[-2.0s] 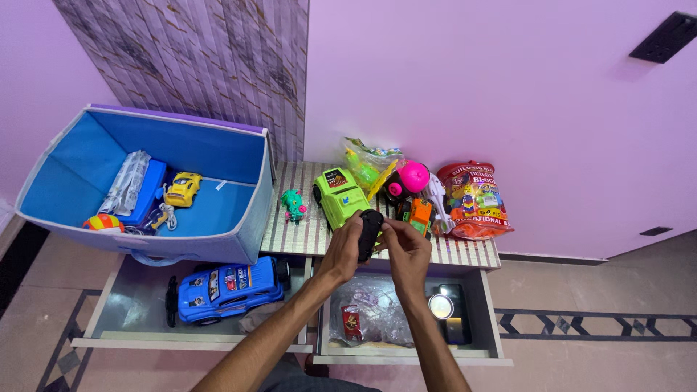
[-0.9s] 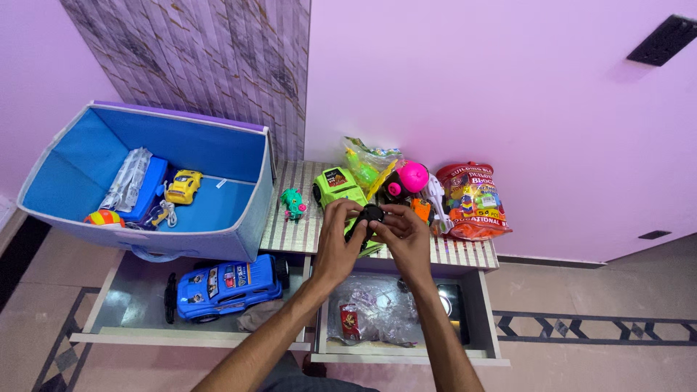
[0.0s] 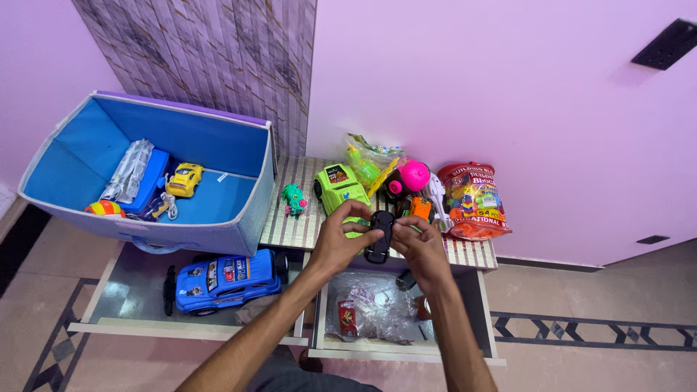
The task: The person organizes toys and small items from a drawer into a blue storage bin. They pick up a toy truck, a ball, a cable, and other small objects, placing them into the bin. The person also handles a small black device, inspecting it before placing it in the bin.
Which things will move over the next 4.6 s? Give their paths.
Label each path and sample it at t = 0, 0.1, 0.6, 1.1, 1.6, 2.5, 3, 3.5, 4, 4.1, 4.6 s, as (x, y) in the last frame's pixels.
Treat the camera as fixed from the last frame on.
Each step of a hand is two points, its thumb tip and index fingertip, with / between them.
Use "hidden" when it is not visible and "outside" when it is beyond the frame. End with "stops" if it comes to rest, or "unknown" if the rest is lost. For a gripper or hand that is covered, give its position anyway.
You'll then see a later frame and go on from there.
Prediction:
left hand: (382, 235)/(371, 214) (380, 234)/(372, 207) (382, 234)/(376, 210) (380, 222)/(379, 210) (375, 217)/(375, 210) (379, 229)/(368, 217) (372, 215)/(372, 208) (384, 229)/(373, 205) (383, 230)/(384, 202) (384, 233)/(384, 204) (377, 224)/(381, 203)
right hand: (399, 229)/(397, 221) (398, 226)/(397, 221) (402, 222)/(397, 227) (404, 226)/(407, 216) (398, 227)/(407, 207) (390, 229)/(396, 209) (398, 226)/(404, 215) (395, 229)/(400, 212) stops

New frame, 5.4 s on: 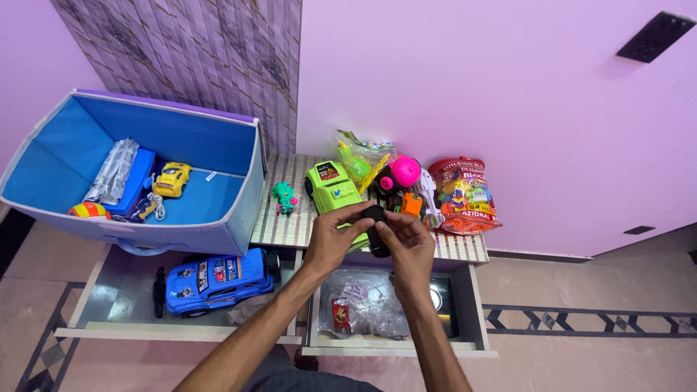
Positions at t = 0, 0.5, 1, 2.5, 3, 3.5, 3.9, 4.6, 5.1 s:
left hand: (372, 224)/(372, 203) (372, 228)/(374, 206) (372, 228)/(375, 207) (373, 233)/(371, 202) (363, 233)/(362, 199) (369, 244)/(368, 216) (366, 246)/(363, 204) (365, 234)/(363, 200) (364, 233)/(362, 219)
right hand: (382, 227)/(386, 214) (382, 228)/(387, 217) (372, 234)/(389, 217) (390, 220)/(388, 212) (390, 221)/(368, 226) (402, 214)/(386, 234) (396, 223)/(380, 226) (383, 240)/(391, 212) (381, 231)/(384, 220)

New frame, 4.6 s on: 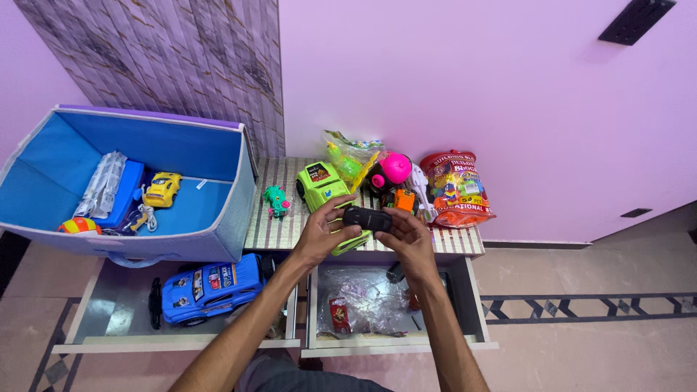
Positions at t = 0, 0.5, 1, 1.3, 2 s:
small black toy car: (367, 219) (362, 223) (303, 213) (215, 196) (177, 217)
left hand: (358, 232)/(355, 199) (357, 232)/(355, 218) (295, 217)/(286, 201) (215, 213)/(200, 178) (116, 202)/(113, 187)
right hand: (377, 237)/(384, 209) (375, 229)/(377, 217) (311, 229)/(312, 202) (219, 213)/(218, 187) (175, 221)/(192, 211)

